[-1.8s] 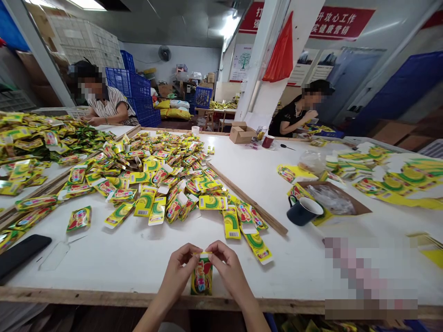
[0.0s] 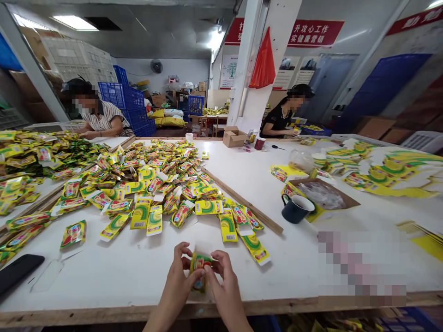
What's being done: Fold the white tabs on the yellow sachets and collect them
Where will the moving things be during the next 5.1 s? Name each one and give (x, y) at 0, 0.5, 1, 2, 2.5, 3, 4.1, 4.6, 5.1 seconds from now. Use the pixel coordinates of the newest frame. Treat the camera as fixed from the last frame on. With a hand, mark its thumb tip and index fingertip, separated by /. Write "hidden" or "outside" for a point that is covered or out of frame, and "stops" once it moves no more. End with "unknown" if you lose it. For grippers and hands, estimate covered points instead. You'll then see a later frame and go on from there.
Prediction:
yellow sachet: (201, 271) (203, 280) (202, 281) (202, 279) (201, 279) (202, 277) (205, 277) (203, 281) (202, 280)
left hand: (201, 265)/(190, 245) (201, 263)/(203, 261) (201, 264)/(203, 262) (201, 260)/(203, 259) (201, 265)/(201, 258) (201, 265)/(203, 258) (204, 266)/(208, 264) (203, 265)/(203, 261) (204, 270)/(205, 263)
right hand: (209, 265)/(210, 257) (209, 256)/(206, 259) (208, 264)/(204, 264) (206, 255)/(206, 261) (205, 254)/(207, 260) (208, 256)/(208, 261) (210, 255)/(205, 257) (207, 264)/(205, 261) (208, 267)/(204, 262)

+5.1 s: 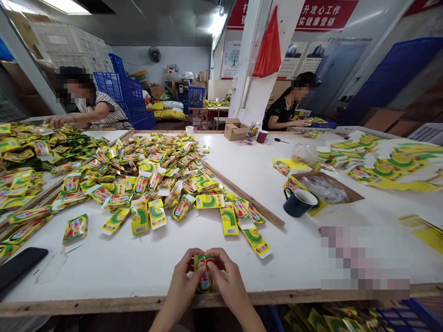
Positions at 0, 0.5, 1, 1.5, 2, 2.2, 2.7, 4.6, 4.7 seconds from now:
yellow sachet: (204, 273) (243, 269) hidden hidden hidden hidden hidden hidden hidden
yellow sachet: (157, 213) (157, 213) (157, 213) (157, 212) (202, 271) (205, 270) (203, 270) hidden hidden
yellow sachet: (140, 218) (140, 218) (140, 218) (140, 218) (140, 218) (140, 218) (140, 218) (149, 224) (166, 234)
left hand: (207, 263)/(207, 256) (190, 250)/(189, 237) (113, 198)/(117, 189) (153, 221)/(160, 214) (205, 249)/(206, 252) (203, 252)/(202, 242) (200, 251)/(199, 242) (157, 228)/(144, 220) (169, 240)/(157, 230)
right hand: (210, 260)/(207, 255) (238, 263)/(236, 250) unknown

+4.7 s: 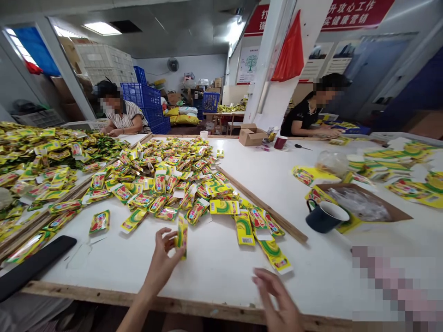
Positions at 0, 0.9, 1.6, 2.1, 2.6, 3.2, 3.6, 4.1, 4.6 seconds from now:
yellow sachet: (181, 236) (214, 275) (209, 282) (208, 282) (211, 278) hidden hidden hidden hidden
yellow sachet: (197, 211) (197, 211) (197, 211) (197, 211) (197, 211) (197, 211) (198, 215) (212, 273) (210, 279)
left hand: (182, 243)/(171, 232) (213, 270)/(206, 245) (209, 265)/(208, 261) (209, 261)/(211, 259) (210, 256)/(210, 257) (203, 239)/(203, 230) (201, 226)/(198, 210) (212, 272)/(203, 245) (209, 261)/(211, 256)

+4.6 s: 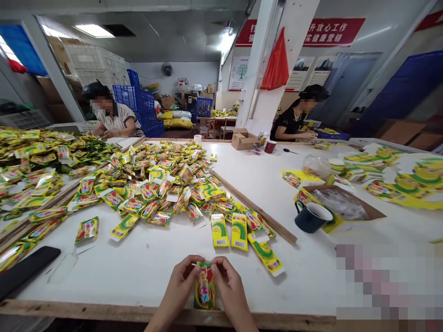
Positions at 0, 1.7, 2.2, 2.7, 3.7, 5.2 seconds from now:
yellow sachet: (204, 285) (203, 289) (297, 309) hidden hidden hidden
yellow sachet: (219, 231) (219, 231) (219, 231) (219, 231) (204, 259) (204, 284)
left hand: (203, 267)/(205, 262) (202, 269)/(207, 269) (168, 235)/(164, 223) (195, 259)/(185, 231) (196, 249)/(189, 235) (203, 261)/(204, 263)
right hand: (212, 265)/(210, 267) (207, 275)/(206, 269) (286, 298)/(295, 289) unknown

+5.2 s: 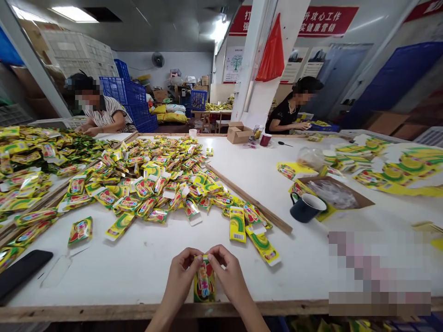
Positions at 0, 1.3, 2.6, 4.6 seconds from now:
yellow sachet: hidden (181, 224) (210, 280) hidden
yellow sachet: (157, 215) (157, 215) (157, 215) (183, 236)
left hand: (203, 255)/(204, 257) (186, 219)/(190, 219) (208, 259)/(208, 257) (183, 244)/(184, 226)

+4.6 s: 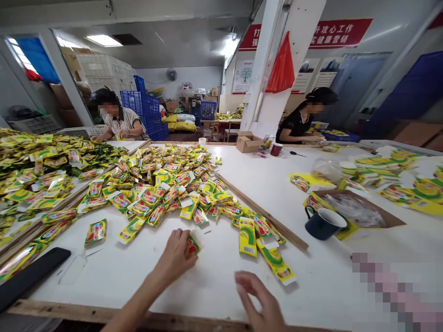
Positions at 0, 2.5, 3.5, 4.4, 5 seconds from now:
yellow sachet: hidden (208, 241) (228, 288) (225, 295) (236, 299)
yellow sachet: (132, 230) (148, 245) (153, 269) stops
yellow sachet: hidden (178, 227) (176, 257) stops
left hand: (192, 253)/(193, 234) (174, 210)/(173, 204) (227, 283)/(225, 266) (224, 271)/(223, 268) (213, 278)/(215, 268)
right hand: (229, 281)/(228, 272) (266, 276)/(263, 271) (244, 278)/(240, 269) (229, 268)/(227, 270) (249, 283)/(243, 282)

